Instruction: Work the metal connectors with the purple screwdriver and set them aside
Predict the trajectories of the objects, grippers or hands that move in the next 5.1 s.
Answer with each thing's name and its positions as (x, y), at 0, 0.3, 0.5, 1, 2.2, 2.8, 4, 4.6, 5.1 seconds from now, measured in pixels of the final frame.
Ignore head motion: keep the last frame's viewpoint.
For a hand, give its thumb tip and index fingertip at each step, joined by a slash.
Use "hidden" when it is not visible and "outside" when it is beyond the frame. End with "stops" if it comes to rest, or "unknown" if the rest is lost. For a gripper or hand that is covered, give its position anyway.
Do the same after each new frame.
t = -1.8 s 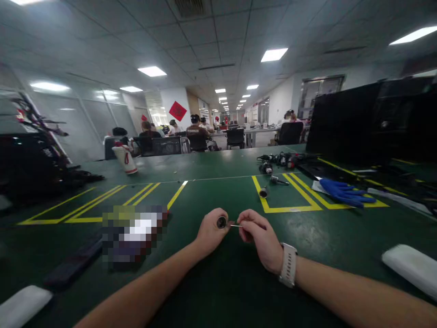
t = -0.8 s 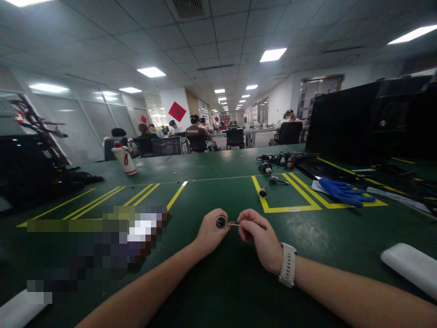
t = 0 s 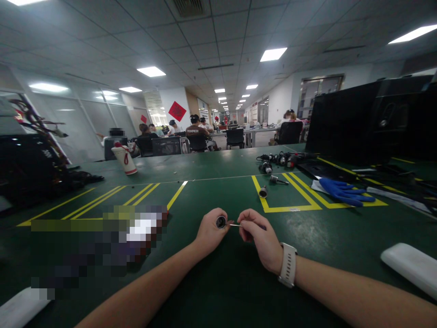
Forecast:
right hand: (241, 222)/(239, 224) (240, 222)/(238, 224) (241, 221)/(239, 223) (241, 222)/(239, 224) (237, 222)/(235, 225) (238, 222)/(236, 225) (240, 220)/(237, 221) (239, 223)/(238, 225) (234, 231)/(229, 233)

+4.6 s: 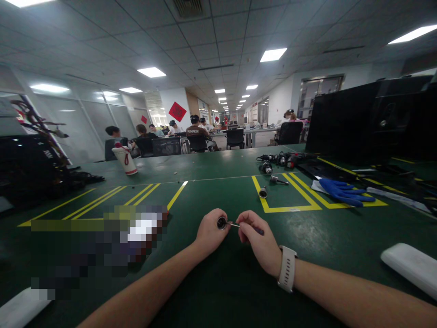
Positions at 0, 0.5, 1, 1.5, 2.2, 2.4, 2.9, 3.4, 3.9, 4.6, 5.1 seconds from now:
purple screwdriver: (245, 228) (241, 234) (243, 232) (242, 232) (242, 233) (244, 232) (244, 222) (244, 235) (243, 228) (240, 218) (275, 187)
round metal connector: (222, 222) (219, 218) (222, 223) (220, 220) (217, 220) (217, 219) (223, 224) (218, 221) (214, 217) (231, 227) (265, 186)
left hand: (227, 224)/(226, 224) (227, 222)/(224, 223) (226, 224)/(226, 225) (227, 223)/(224, 223) (229, 223)/(224, 223) (230, 222)/(225, 223) (236, 227)/(232, 225) (233, 221)/(226, 220) (231, 215)/(223, 217) (233, 238)/(241, 215) (233, 230)/(237, 209)
right hand: (239, 223)/(238, 225) (234, 231)/(229, 233) (236, 229)/(231, 233) (234, 230)/(231, 233) (234, 231)/(230, 233) (237, 228)/(232, 231) (237, 223)/(234, 229) (234, 234)/(231, 241) (236, 230)/(234, 238) (236, 233)/(233, 223) (264, 189)/(266, 184)

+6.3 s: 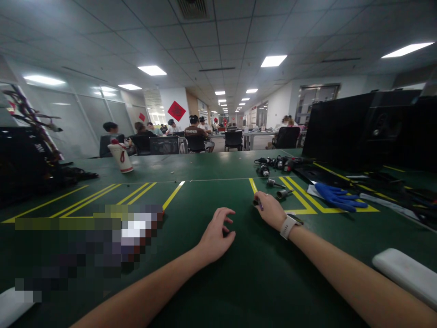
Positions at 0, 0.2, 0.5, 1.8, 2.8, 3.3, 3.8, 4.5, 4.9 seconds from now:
purple screwdriver: (259, 200) (249, 204) (240, 213) (241, 228) stops
round metal connector: (256, 201) (244, 213) (229, 224) (219, 223) stops
left hand: (232, 234)/(236, 214) (233, 235)/(236, 214) (231, 231)/(237, 212) (224, 224)/(224, 227) (223, 221)/(222, 223) stops
right hand: (255, 205)/(253, 200) (245, 216)/(244, 207) (232, 229)/(234, 215) (235, 220)/(237, 235) stops

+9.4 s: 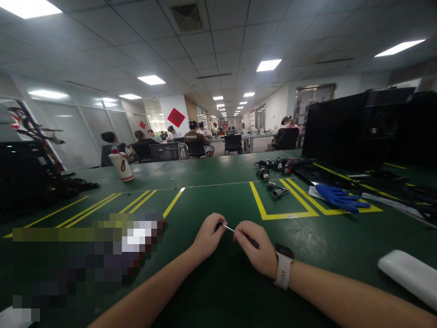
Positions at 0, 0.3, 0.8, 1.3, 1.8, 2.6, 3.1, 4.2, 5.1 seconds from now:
purple screwdriver: (240, 235) (242, 235) (241, 235) (237, 239) (235, 241) (241, 232) (235, 229) (279, 195) hidden
round metal connector: (218, 225) (221, 227) (220, 227) (216, 225) (214, 227) (215, 226) (230, 234) (276, 197) (283, 200)
left hand: (225, 223)/(226, 227) (227, 232)/(227, 227) (226, 230)/(225, 227) (225, 227)/(222, 226) (224, 227)/(220, 229) (227, 221)/(224, 226) (235, 233)/(239, 235) (244, 252)/(246, 224) (252, 262)/(257, 236)
right hand: (236, 232)/(236, 243) (237, 231)/(237, 244) (234, 231)/(235, 243) (231, 241)/(229, 247) (230, 246)/(225, 251) (237, 237)/(237, 242) (231, 248)/(231, 236) (275, 197)/(274, 193) (271, 193)/(273, 188)

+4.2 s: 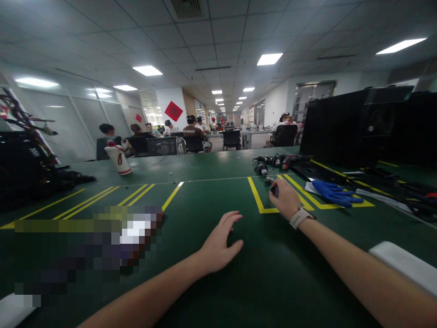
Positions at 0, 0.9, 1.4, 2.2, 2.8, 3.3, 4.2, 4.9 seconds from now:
purple screwdriver: (277, 190) hidden hidden (250, 225) (250, 226) (249, 228) (253, 220) (271, 194)
round metal connector: hidden hidden (261, 198) (238, 240) (240, 234) (240, 236) (233, 222) (228, 218)
round metal connector: (274, 190) (280, 194) (283, 195) stops
left hand: (241, 243)/(244, 216) (249, 252)/(254, 228) (248, 250)/(253, 227) (244, 255)/(251, 224) (235, 245)/(246, 231) (234, 243)/(248, 237) (233, 230)/(234, 216) (228, 223)/(229, 210)
right hand: (272, 191)/(271, 187) (269, 188)/(271, 183) (258, 197)/(259, 193) (242, 241)/(244, 228) (244, 242)/(244, 231) (247, 240)/(243, 235) (248, 224)/(244, 222) (266, 198)/(266, 192)

